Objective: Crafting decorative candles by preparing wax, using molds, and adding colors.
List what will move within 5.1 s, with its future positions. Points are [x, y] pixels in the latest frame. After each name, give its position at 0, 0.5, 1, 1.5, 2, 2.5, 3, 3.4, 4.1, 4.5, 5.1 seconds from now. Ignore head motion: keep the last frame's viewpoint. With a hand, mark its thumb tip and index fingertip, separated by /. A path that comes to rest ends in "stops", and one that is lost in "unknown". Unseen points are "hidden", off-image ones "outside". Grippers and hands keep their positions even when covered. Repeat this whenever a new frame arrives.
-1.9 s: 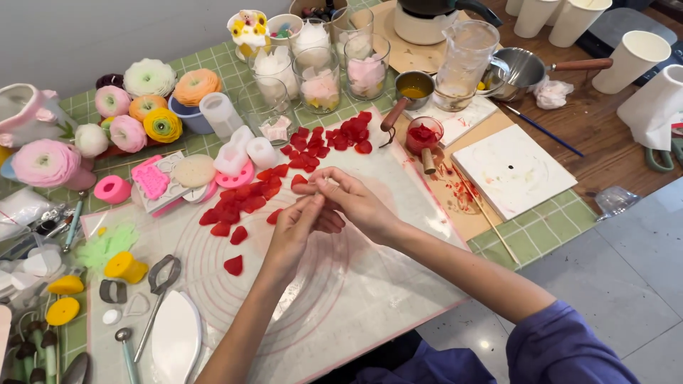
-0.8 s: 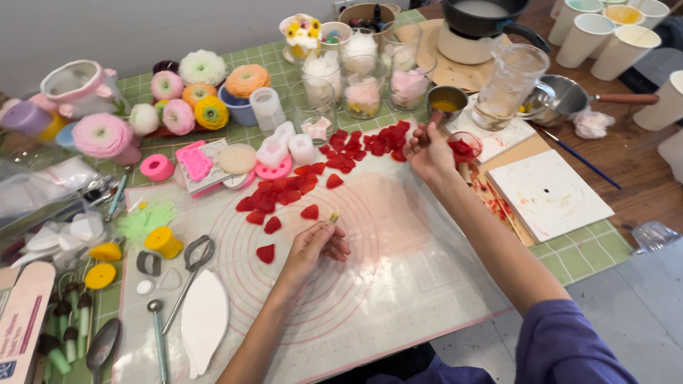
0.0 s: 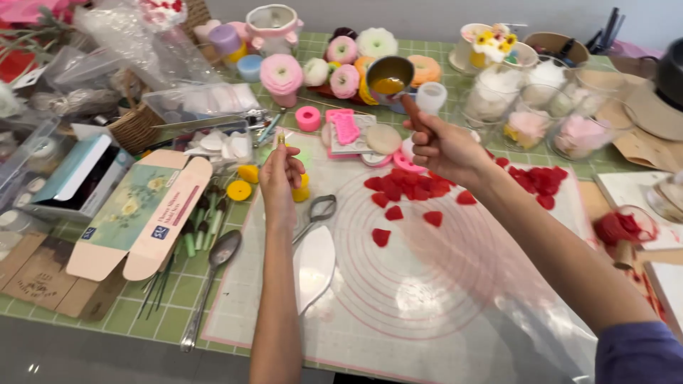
small steel pouring pot with wooden handle: [391, 79] [305, 80] [307, 85] stops
right hand: [424, 112]/[409, 125] [338, 104]/[332, 116] [338, 108]/[334, 120] stops

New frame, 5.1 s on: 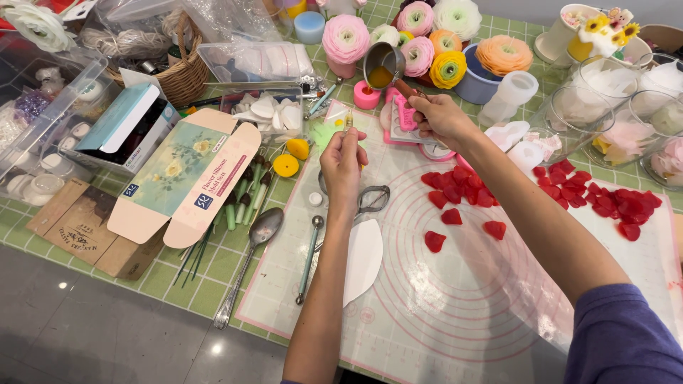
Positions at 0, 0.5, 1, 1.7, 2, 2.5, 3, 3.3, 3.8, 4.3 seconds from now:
small steel pouring pot with wooden handle: [384, 66] [384, 66] [385, 64] [384, 63] [384, 63] [384, 63] [396, 46] [464, 7] [504, 45] [489, 85]
tiny yellowish vial: [349, 122] [349, 121] [349, 122] [349, 122] [348, 122] [349, 122] [348, 123] [324, 116] [343, 75] [368, 81]
left hand: [352, 129]/[365, 139] [351, 129]/[364, 139] [351, 130]/[363, 139] [350, 131]/[364, 140] [351, 131]/[363, 139] [352, 131]/[364, 139] [347, 132]/[362, 138] [324, 127]/[333, 116] [348, 83]/[339, 78] [371, 101]/[356, 84]
right hand: [410, 99]/[412, 108] [410, 98]/[411, 108] [409, 99]/[412, 108] [409, 97]/[410, 108] [409, 98]/[411, 110] [409, 98]/[412, 109] [441, 72]/[427, 89] [532, 36]/[502, 57] [567, 91]/[540, 110] [577, 132]/[546, 150]

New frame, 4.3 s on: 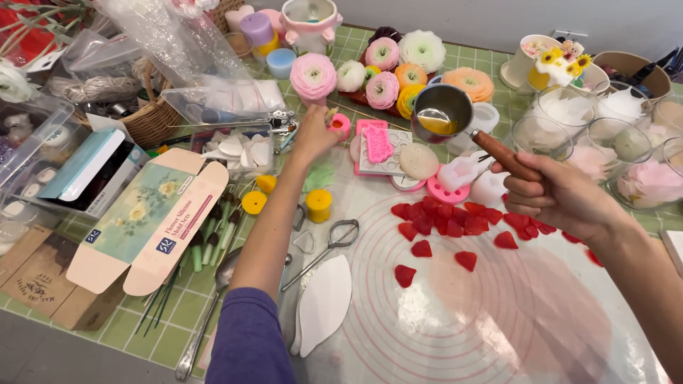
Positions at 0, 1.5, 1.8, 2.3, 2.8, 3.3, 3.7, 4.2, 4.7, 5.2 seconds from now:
small steel pouring pot with wooden handle: [442, 113] [428, 98] [469, 93] [462, 106] [444, 116] [455, 121] [459, 103] [461, 95] [456, 101] [449, 105]
tiny yellowish vial: [332, 112] [291, 102] hidden hidden hidden [374, 187] stops
large pink flower candle: [313, 77] [313, 77] [313, 77] [316, 72] [324, 70] [314, 70] stops
left hand: [341, 127]/[327, 112] [315, 104]/[309, 102] [319, 108]/[313, 92] [313, 107]/[300, 102] [356, 141]/[350, 124] [355, 105]/[369, 58] [358, 105]/[365, 63] [361, 98]/[365, 62] [345, 96]/[369, 60] [348, 88]/[365, 62]
right hand: [523, 153]/[499, 171] [492, 147]/[470, 161] [544, 153]/[514, 167] [537, 163]/[507, 178] [511, 167]/[487, 181] [529, 177]/[509, 196] [528, 158]/[502, 171] [526, 146]/[499, 159] [520, 152]/[495, 164] [514, 155]/[489, 170]

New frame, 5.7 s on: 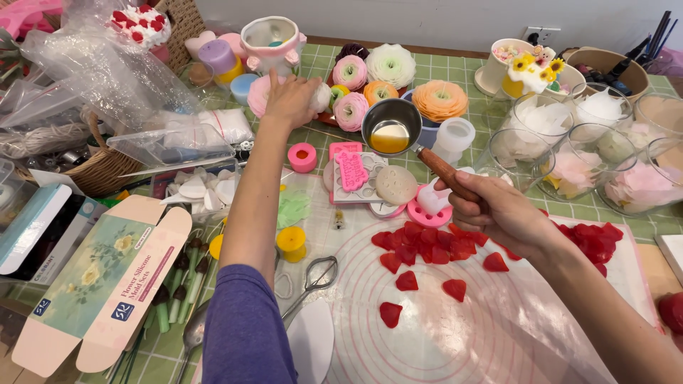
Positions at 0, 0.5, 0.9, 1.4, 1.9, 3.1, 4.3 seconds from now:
small steel pouring pot with wooden handle: [392, 128] [361, 135] [320, 125] [300, 120] stops
left hand: [311, 114]/[317, 80] [277, 133]/[276, 110] [254, 137]/[251, 122] [252, 137]/[253, 126] [253, 136]/[256, 125] stops
right hand: [461, 175]/[441, 191] [421, 180]/[403, 194] [363, 162]/[354, 177] [338, 156]/[346, 172] [333, 152]/[341, 168] stops

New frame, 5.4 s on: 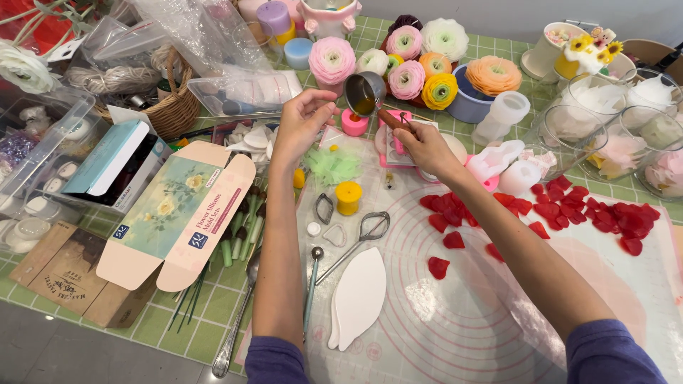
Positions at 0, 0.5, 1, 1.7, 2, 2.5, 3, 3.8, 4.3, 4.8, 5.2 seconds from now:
small steel pouring pot with wooden handle: [365, 94] [365, 96] [365, 93] [364, 99] [431, 111] [679, 223] outside outside outside outside outside
left hand: [332, 107]/[336, 97] [333, 108]/[336, 98] [332, 107]/[335, 96] [326, 114]/[329, 105] [351, 122]/[355, 113] [602, 206]/[599, 189] outside outside outside outside outside
right hand: [396, 131]/[400, 144] [395, 133]/[400, 144] [396, 131]/[397, 139] [396, 140]/[391, 143] [464, 157]/[444, 169] outside outside outside outside outside outside

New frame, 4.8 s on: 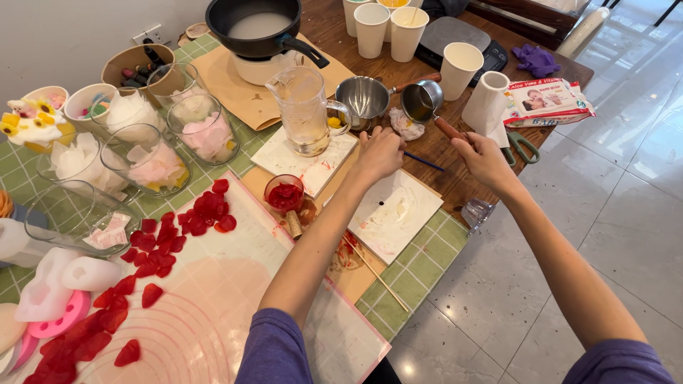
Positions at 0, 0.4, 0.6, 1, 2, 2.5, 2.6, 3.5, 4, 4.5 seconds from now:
small steel pouring pot with wooden handle: [422, 101] [423, 102] [427, 100] [429, 96] [417, 101] [440, 95] [446, 94] [380, 185] [490, 137] hidden
white paper towel sheet: [490, 117] [490, 117] [490, 117] [490, 117] [490, 117] [490, 117] [490, 117] [490, 117] [502, 121] [514, 125]
left hand: [397, 155]/[402, 150] [395, 151]/[401, 148] [395, 132]/[404, 128] [395, 123]/[404, 119] [388, 126]/[398, 123] [387, 109]/[397, 104] [381, 110]/[394, 105] [318, 179]/[330, 173] [423, 143]/[430, 133] [499, 123]/[508, 109]
right hand: [454, 140]/[455, 150] [455, 140]/[454, 152] [459, 138]/[452, 147] [461, 134]/[455, 144] [456, 142]/[461, 134] [474, 131]/[462, 140] [481, 127]/[465, 139] [430, 219]/[415, 230] [509, 201]/[503, 209] [564, 85]/[565, 93]

